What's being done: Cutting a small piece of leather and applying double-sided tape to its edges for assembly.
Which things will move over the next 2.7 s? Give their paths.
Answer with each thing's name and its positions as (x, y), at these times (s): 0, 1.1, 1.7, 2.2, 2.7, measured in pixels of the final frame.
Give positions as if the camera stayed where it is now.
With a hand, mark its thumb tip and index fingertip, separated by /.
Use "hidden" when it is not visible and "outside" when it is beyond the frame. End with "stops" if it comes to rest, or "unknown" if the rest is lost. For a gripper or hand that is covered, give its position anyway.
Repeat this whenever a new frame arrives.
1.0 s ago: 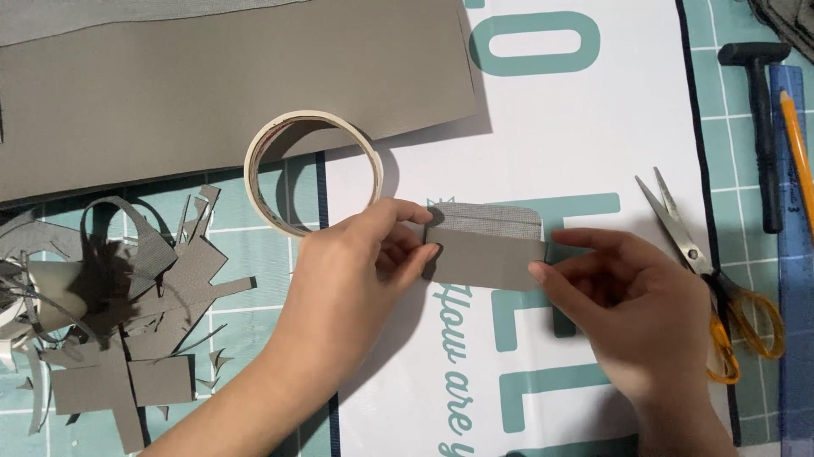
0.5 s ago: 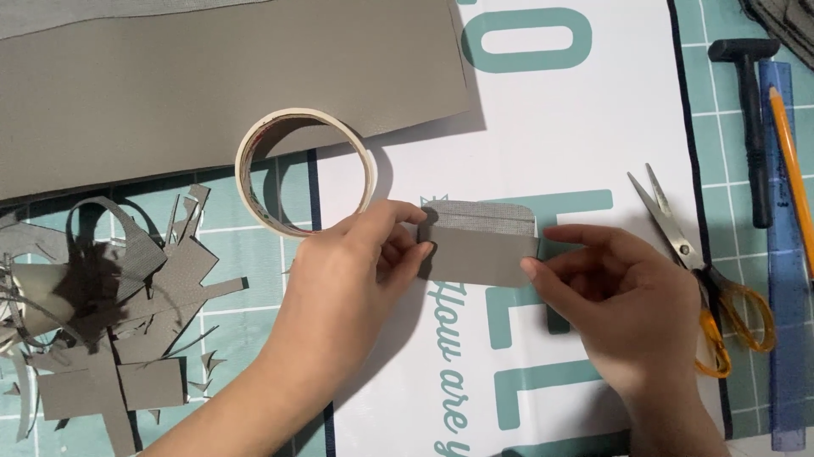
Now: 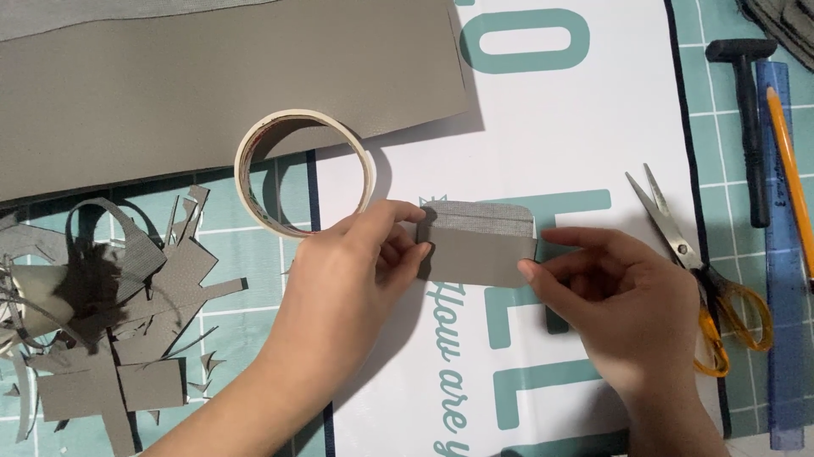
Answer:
left hand: (417, 253)/(417, 223) (409, 253)/(399, 226) (517, 367)/(480, 259) (516, 367)/(491, 259) (450, 278)/(448, 216)
right hand: (529, 266)/(546, 234) (525, 269)/(548, 247) (515, 282)/(518, 239) (522, 320)/(525, 244) (553, 229)/(558, 187)

